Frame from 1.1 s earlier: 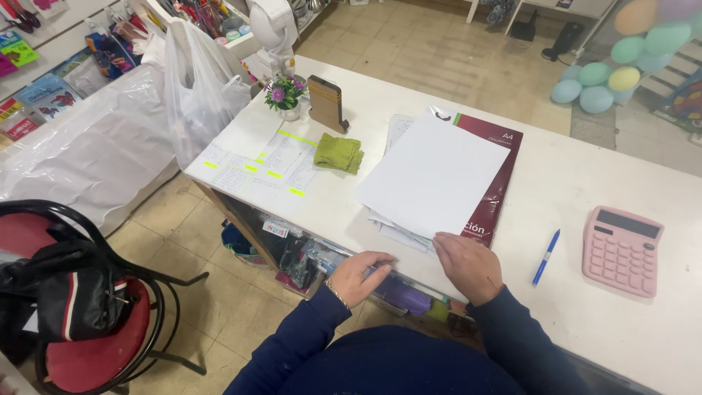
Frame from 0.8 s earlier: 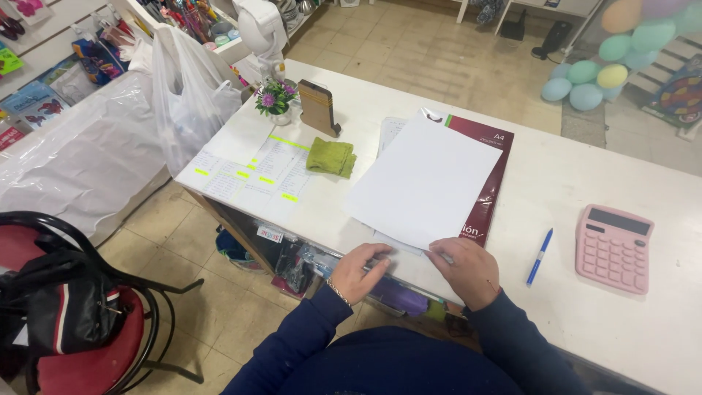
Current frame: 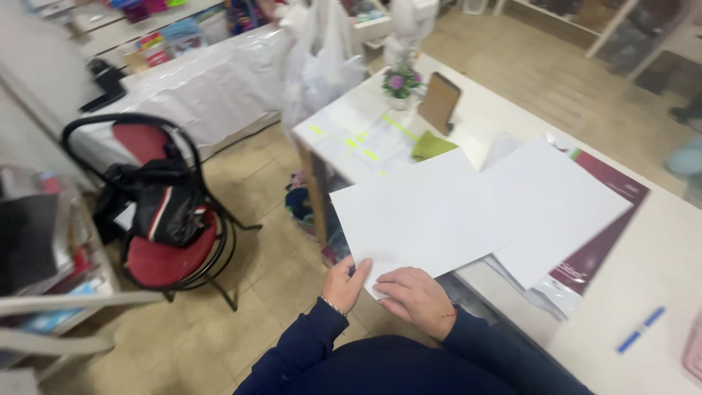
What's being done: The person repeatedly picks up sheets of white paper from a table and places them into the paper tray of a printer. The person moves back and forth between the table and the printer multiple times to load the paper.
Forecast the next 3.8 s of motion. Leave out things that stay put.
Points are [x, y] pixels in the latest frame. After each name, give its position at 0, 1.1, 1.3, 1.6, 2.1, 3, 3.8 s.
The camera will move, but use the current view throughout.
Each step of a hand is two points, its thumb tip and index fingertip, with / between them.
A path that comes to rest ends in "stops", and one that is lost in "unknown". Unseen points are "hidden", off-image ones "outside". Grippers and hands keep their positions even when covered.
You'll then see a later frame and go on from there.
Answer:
white paper sheet: [419, 219] outside outside outside outside outside outside
left hand: [369, 263]/[372, 259] outside outside outside outside outside outside
right hand: [386, 303]/[379, 289] outside outside outside outside outside outside

